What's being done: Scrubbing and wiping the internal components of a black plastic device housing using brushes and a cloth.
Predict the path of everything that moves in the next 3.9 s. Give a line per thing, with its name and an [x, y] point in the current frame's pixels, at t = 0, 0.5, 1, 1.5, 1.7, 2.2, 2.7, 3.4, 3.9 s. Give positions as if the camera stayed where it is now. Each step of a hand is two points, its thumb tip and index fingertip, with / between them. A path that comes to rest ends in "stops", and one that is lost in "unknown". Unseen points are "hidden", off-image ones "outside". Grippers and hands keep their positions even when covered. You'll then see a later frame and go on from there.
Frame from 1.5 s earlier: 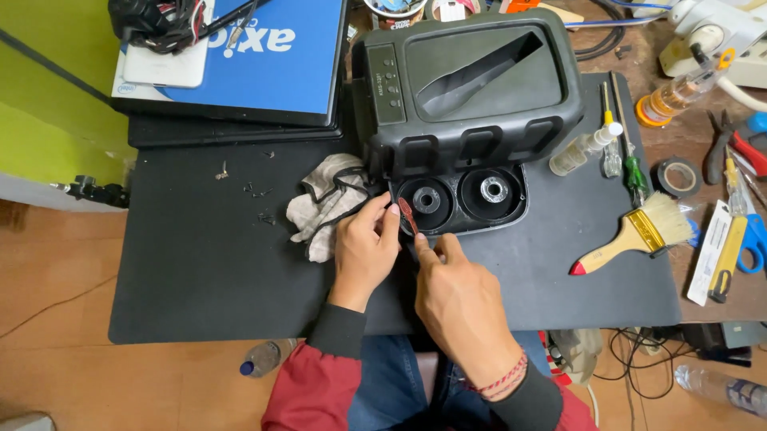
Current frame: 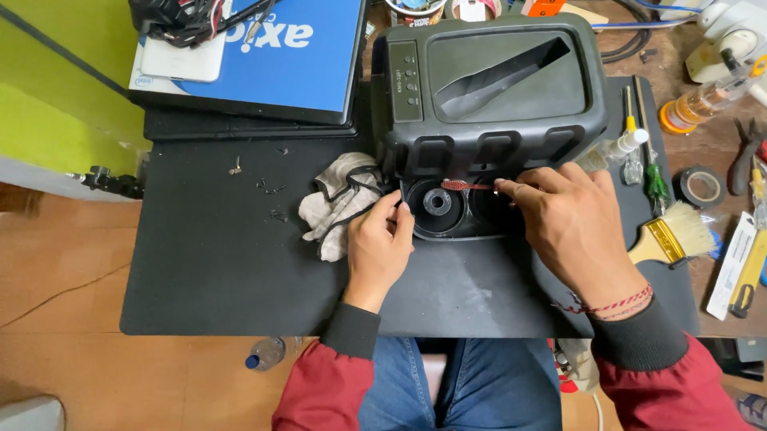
red toothbrush: [478, 187] [482, 193] [478, 208] [490, 201] [472, 203] [473, 201] [486, 212] [531, 232] [516, 223]
right hand: [518, 195]/[502, 188] [517, 209]/[503, 205] [510, 242]/[496, 225] [508, 239]/[494, 213] [491, 245]/[479, 219] [491, 228]/[479, 216] [507, 251]/[500, 226] [571, 248]/[556, 236] [555, 242]/[537, 227]

